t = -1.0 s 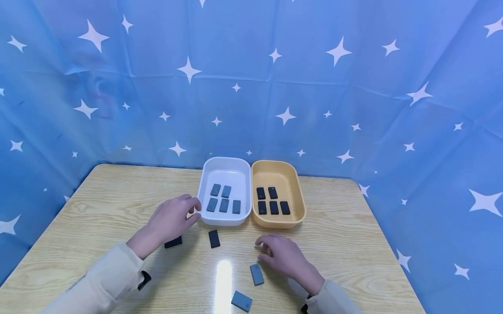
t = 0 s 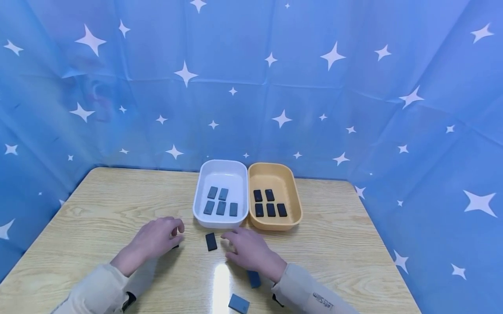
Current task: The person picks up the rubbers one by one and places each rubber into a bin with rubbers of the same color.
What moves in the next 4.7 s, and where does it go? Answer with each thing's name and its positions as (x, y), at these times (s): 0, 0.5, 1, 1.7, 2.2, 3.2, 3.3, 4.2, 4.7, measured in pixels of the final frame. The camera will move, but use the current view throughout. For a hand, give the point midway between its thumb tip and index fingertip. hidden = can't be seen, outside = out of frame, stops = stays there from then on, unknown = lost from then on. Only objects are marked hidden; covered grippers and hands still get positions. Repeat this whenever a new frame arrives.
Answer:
black rubber: (211, 242) (211, 242) hidden hidden hidden (234, 249) (238, 248) (268, 226) (274, 211)
left hand: (189, 236) (188, 238) (188, 240) (188, 242) (189, 243) (191, 244) (191, 245) (195, 247) (195, 247)
right hand: (230, 247) (215, 245) (213, 245) (212, 246) (213, 249) (239, 252) (243, 251) (269, 225) (277, 211)

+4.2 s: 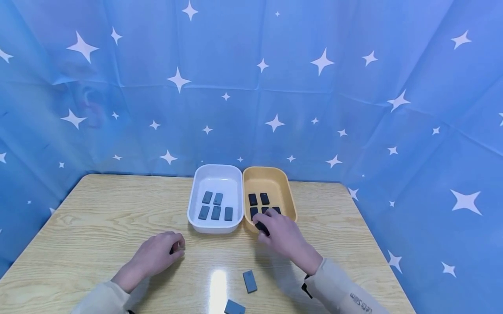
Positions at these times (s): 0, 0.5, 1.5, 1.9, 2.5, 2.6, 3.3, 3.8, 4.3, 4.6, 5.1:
black rubber: (263, 229) (269, 214) (273, 194) hidden hidden hidden (275, 198) stops
left hand: (189, 252) (189, 253) (189, 252) (190, 253) (191, 253) (190, 253) (190, 253) (199, 259) (215, 267) (229, 270) (242, 275)
right hand: (264, 228) (272, 214) (278, 195) (277, 196) (279, 198) (279, 198) (279, 194) (281, 199) (274, 211) (270, 221) (272, 245)

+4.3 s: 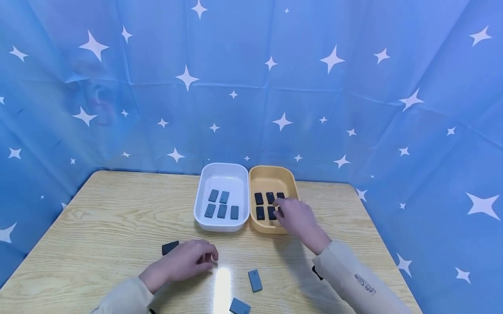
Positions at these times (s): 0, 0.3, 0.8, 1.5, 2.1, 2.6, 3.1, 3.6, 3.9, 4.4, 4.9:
blue-gray rubber: (255, 280) (255, 280) (255, 280) (255, 282) (256, 283) (255, 281) (249, 278) (244, 265) (241, 262) (235, 246) (232, 212)
left hand: (221, 265) (234, 269) (247, 274) (261, 281) (265, 285) (263, 282) (256, 277) (252, 266) (251, 262) (248, 249) (245, 215)
right hand: (281, 211) (276, 221) (278, 245) (280, 254) (279, 254) (279, 254) stops

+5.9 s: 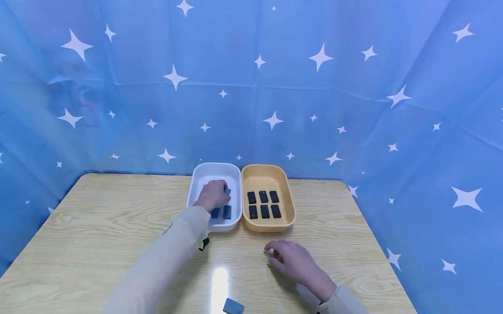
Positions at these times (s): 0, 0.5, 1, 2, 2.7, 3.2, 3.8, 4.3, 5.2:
left hand: (235, 193) (236, 197) (237, 198) (227, 189) (214, 202) (193, 212) (177, 224) (174, 238) (173, 252)
right hand: (273, 256) (274, 257) (274, 258) (269, 259) (265, 259) stops

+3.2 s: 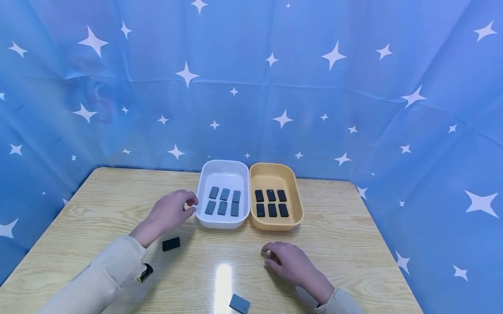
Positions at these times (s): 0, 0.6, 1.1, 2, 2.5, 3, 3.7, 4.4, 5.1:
black rubber: (171, 243) (171, 243) (171, 243) (173, 242) (175, 241) (186, 244) (212, 243) (238, 219) (252, 195)
left hand: (202, 208) (186, 220) (183, 233) (181, 247) (184, 245) (196, 248) (222, 245) (248, 222) (260, 196)
right hand: (270, 258) (269, 258) (268, 259) (269, 258) (271, 257) (274, 255) (276, 255) (278, 256) (283, 256)

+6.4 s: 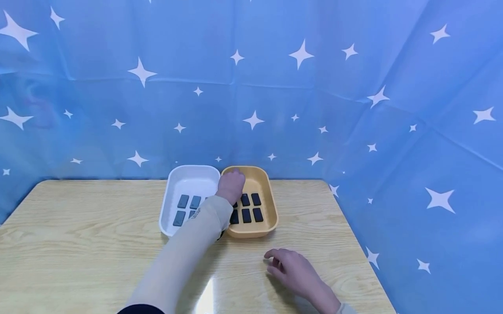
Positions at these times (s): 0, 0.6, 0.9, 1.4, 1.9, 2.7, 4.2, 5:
blue-gray rubber: outside outside outside outside outside outside outside (209, 295)
left hand: (245, 185) (245, 190) (244, 187) (235, 182) (224, 197) (187, 211) (149, 228) (150, 232)
right hand: (272, 265) (273, 266) (273, 266) (266, 267) (255, 271) (232, 286) outside (208, 301)

